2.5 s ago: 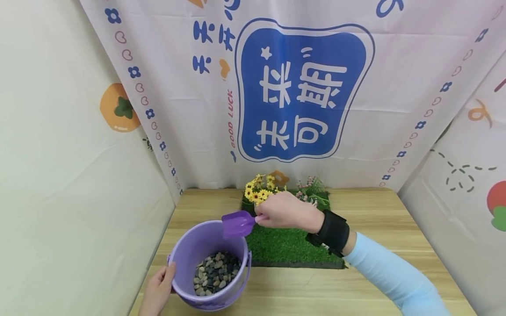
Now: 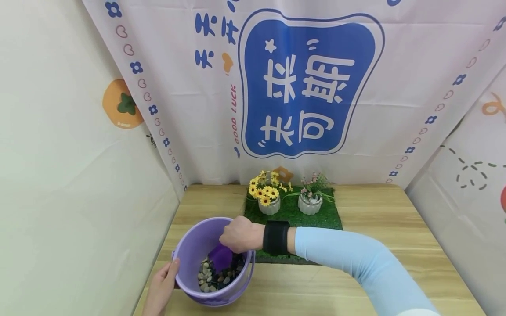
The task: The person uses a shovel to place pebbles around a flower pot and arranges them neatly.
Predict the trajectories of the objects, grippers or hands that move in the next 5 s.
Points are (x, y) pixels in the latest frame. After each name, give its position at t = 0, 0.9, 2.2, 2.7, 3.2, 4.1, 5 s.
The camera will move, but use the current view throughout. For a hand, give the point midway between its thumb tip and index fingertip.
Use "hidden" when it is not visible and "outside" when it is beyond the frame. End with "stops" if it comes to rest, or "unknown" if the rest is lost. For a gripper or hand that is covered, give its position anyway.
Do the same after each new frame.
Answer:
purple plastic shovel: (221, 255) (226, 261) (224, 266) (224, 266) (223, 266) (223, 267) (214, 271)
right hand: (225, 241) (222, 250) (222, 250) (223, 251) (223, 252) (223, 252) (221, 258)

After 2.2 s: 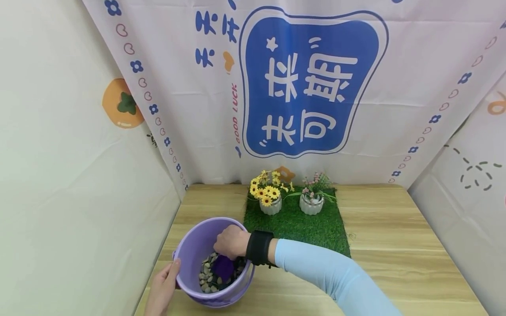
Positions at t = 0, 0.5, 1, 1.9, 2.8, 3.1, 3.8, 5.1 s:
purple plastic shovel: (225, 267) (225, 266) (224, 267) (224, 268) (215, 272) (214, 272) (214, 271) (203, 262)

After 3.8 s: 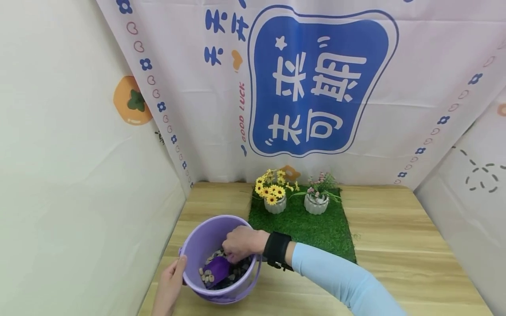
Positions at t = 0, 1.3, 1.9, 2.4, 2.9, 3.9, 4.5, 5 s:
purple plastic shovel: (220, 268) (209, 259) (210, 257) (216, 245) (223, 237) (253, 214) (274, 208) (294, 215)
small gray pebble: hidden (195, 261) (195, 257) (201, 246) (208, 237) (238, 211) (260, 204) (281, 210)
right hand: (227, 255) (223, 250) (223, 250) (229, 241) (238, 234) (266, 217) (285, 213) (305, 221)

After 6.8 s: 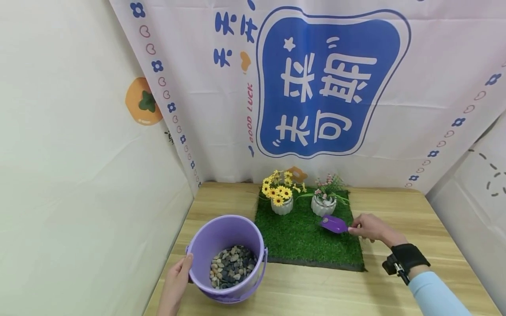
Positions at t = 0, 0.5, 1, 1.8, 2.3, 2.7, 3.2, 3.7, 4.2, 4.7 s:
purple plastic shovel: (336, 226) (342, 226) (344, 227) (350, 226) (343, 228) (337, 226) (332, 222) (318, 216) (313, 214) (303, 209)
right hand: (342, 232) (349, 232) (350, 234) (358, 234) (354, 238) (347, 233) (342, 229) (334, 223) (329, 219) (320, 215)

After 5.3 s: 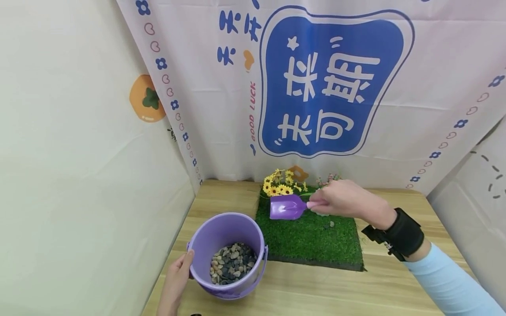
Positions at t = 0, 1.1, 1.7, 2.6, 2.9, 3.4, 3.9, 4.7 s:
purple plastic shovel: (290, 207) (267, 230) (256, 234) (249, 240) (249, 242) (248, 251) hidden hidden
right hand: (312, 209) (283, 224) (267, 223) (251, 226) (251, 228) (245, 236) (244, 239) (236, 244)

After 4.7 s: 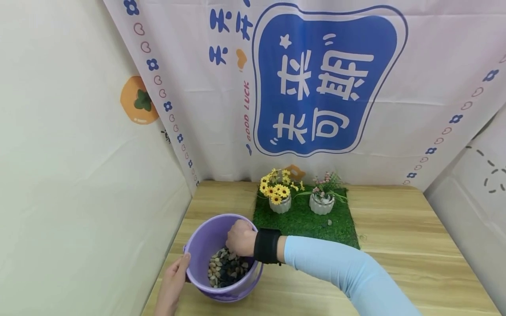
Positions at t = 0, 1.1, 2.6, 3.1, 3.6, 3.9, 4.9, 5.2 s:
purple plastic shovel: hidden (243, 259) (237, 265) (228, 267) (227, 267) (227, 267) (224, 265) (221, 263)
scoop of mixed pebbles: hidden hidden (228, 277) (219, 275) (219, 275) (218, 274) (214, 271) (210, 268)
right hand: (232, 246) (236, 244) (238, 252) (233, 257) (233, 258) (233, 254) (227, 255) (228, 255)

